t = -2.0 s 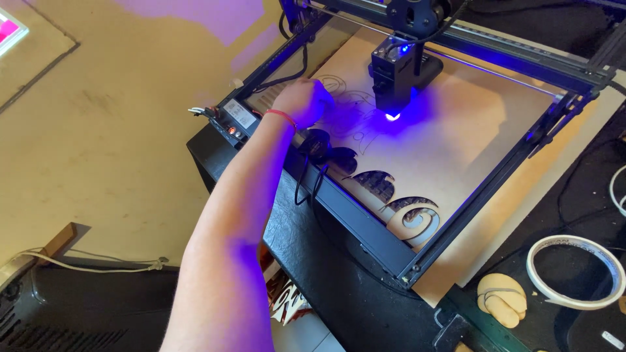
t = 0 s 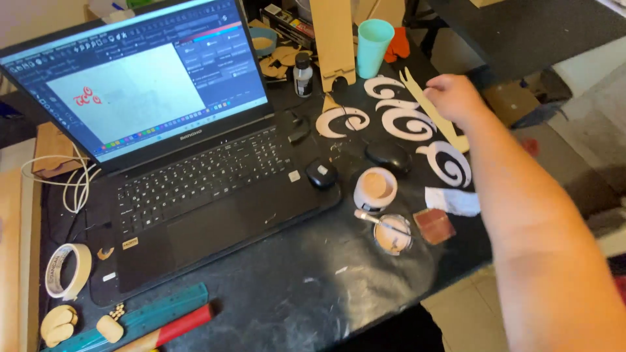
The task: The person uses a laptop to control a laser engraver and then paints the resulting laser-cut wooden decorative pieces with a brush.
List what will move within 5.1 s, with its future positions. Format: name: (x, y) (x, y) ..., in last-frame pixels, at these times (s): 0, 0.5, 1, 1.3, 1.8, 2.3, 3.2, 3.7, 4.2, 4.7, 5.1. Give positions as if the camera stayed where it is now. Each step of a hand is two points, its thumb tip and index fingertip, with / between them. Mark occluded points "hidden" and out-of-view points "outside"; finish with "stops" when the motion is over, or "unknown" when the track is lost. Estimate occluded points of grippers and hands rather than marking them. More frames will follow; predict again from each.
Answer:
pale pink C-shaped wooden swirl: (377, 87) (377, 87) (420, 97) (366, 228) (340, 289) outside (308, 314) (293, 287) stops
black-handled paintbrush: (389, 226) (389, 226) (389, 226) (389, 226) (389, 226) (389, 226) (389, 226) (398, 236) (466, 212) (448, 163) (428, 167)
right hand: (426, 90)/(427, 84) (415, 82)/(413, 88) (474, 86)/(475, 83) (440, 207)/(440, 198) (357, 320)/(355, 313) (357, 342)/(358, 338) (446, 229)/(442, 226) (392, 242)/(386, 231) (446, 220)/(442, 204) (403, 174)/(407, 171) (391, 180)/(390, 176)

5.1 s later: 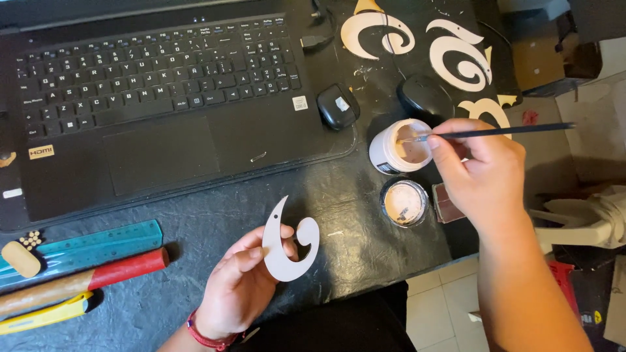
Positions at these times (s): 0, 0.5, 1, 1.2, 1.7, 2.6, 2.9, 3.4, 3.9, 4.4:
pale pink C-shaped wooden swirl: (274, 244) (274, 245) (282, 266) (293, 284) (303, 289) (299, 282) (298, 278) (294, 283) (289, 281) (296, 277)
black-handled paintbrush: (489, 132) (525, 134) (491, 230) (466, 273) outside outside outside outside outside outside
left hand: (259, 251)/(290, 232) (257, 243)/(290, 223) (279, 283)/(301, 252) (296, 308)/(316, 289) (321, 320)/(313, 328) (313, 313)/(316, 303) (312, 307)/(313, 307) (306, 304)/(301, 327) (301, 300)/(294, 323) (307, 304)/(309, 309)
right hand: (436, 139)/(436, 133) (492, 124)/(499, 131) (524, 247)/(519, 222) (482, 286)/(495, 258) outside/(420, 349) (383, 342)/(398, 337) outside (342, 336)/(357, 345) (337, 348)/outside (348, 328)/(357, 348)

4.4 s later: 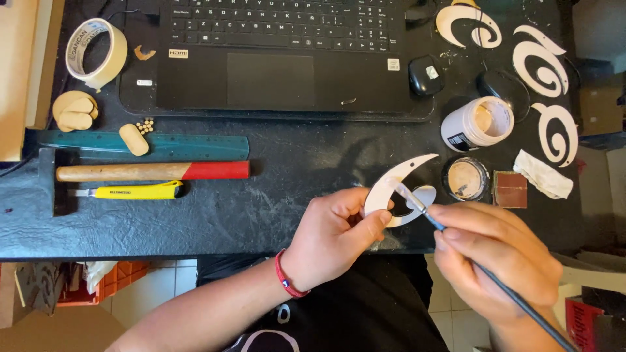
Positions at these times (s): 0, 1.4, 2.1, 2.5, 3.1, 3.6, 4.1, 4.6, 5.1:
black-handled paintbrush: (477, 264) (474, 269) (475, 262) (481, 269) (476, 271) (474, 266) (492, 257) (510, 255) (514, 250)
left hand: (388, 214)/(387, 221) (387, 216)/(364, 233) (387, 214)/(366, 235) (384, 215)/(363, 235) (385, 215)/(354, 234) (383, 217)/(377, 229) (380, 219)/(379, 227) (381, 222)/(376, 234) (382, 222)/(376, 235)
right hand: (436, 225)/(448, 236) (441, 244)/(453, 246) (433, 230)/(451, 231) (443, 249)/(458, 241) (430, 240)/(449, 241) (436, 234)/(453, 239) (453, 226)/(475, 225) (476, 225)/(500, 226) (483, 221)/(505, 223)

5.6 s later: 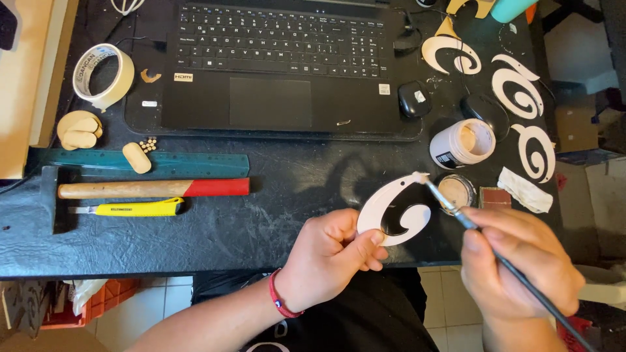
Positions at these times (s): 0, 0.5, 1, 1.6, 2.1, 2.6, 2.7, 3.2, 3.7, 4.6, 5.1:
pale pink C-shaped wooden swirl: (375, 207) (375, 207) (374, 206) (373, 207) (372, 208) (373, 207) (371, 208) (366, 196) (367, 199) (365, 202) (365, 204)
black-handled paintbrush: (502, 259) (497, 261) (502, 256) (501, 260) (476, 274) (457, 277) (475, 274) (494, 277) (508, 284) (520, 271) (506, 288)
left hand: (379, 236)/(373, 247) (380, 235)/(375, 248) (378, 234)/(376, 246) (376, 235)/(369, 248) (377, 234)/(366, 250) (379, 233)/(361, 253) (376, 233)/(368, 249) (369, 224)/(372, 232) (370, 227)/(376, 232) (368, 229)/(373, 236) (368, 232)/(370, 239)
right hand: (470, 231)/(493, 231) (470, 230)/(489, 231) (478, 228)/(496, 225) (481, 228)/(498, 234) (458, 268)/(485, 267) (427, 258)/(442, 256) (449, 264)/(465, 253) (471, 263)/(489, 261) (481, 268)/(502, 267) (500, 259)/(522, 255) (483, 284)/(499, 266)

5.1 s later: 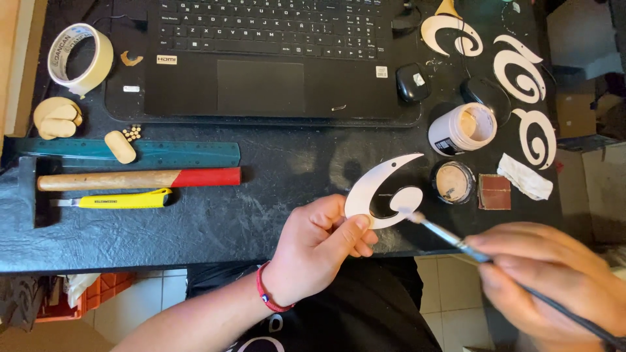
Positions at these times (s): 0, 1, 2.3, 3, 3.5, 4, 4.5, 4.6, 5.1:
pale pink C-shaped wooden swirl: (362, 191) (364, 193) (357, 296) (346, 343) stops
black-handled paintbrush: (509, 276) (516, 255) outside outside outside outside outside outside outside
left hand: (365, 220)/(367, 227) (367, 224)/(366, 235) (359, 333)/(363, 337) outside outside outside outside outside outside
right hand: (484, 272)/(503, 254) (479, 241)/(493, 221) outside outside outside outside outside outside outside

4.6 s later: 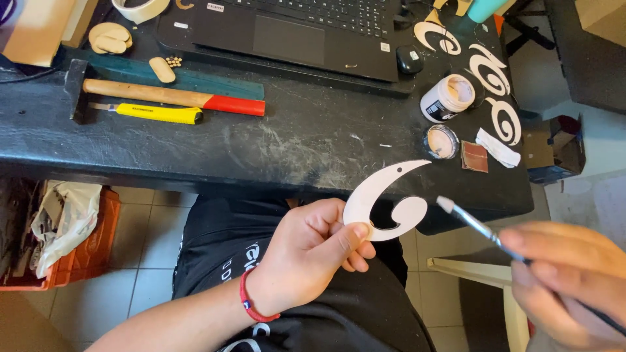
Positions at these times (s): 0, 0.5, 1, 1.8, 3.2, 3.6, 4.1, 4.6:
black-handled paintbrush: (530, 264) (517, 275) (502, 287) (496, 278) (508, 281) (506, 273) (500, 282) (505, 279)
left hand: (365, 226)/(365, 240) (365, 225)/(366, 241) (367, 227)/(364, 244) (368, 228)/(364, 243) (367, 226)/(356, 246) (372, 231)/(360, 251) (369, 226)/(361, 244) (365, 226)/(365, 239)
right hand: (520, 267)/(539, 265) (498, 278)/(517, 265) (483, 286)/(496, 271) (486, 271)/(490, 264) (500, 285)/(513, 266) (479, 268)/(498, 249) (475, 279)/(489, 266) (485, 278)/(488, 260)

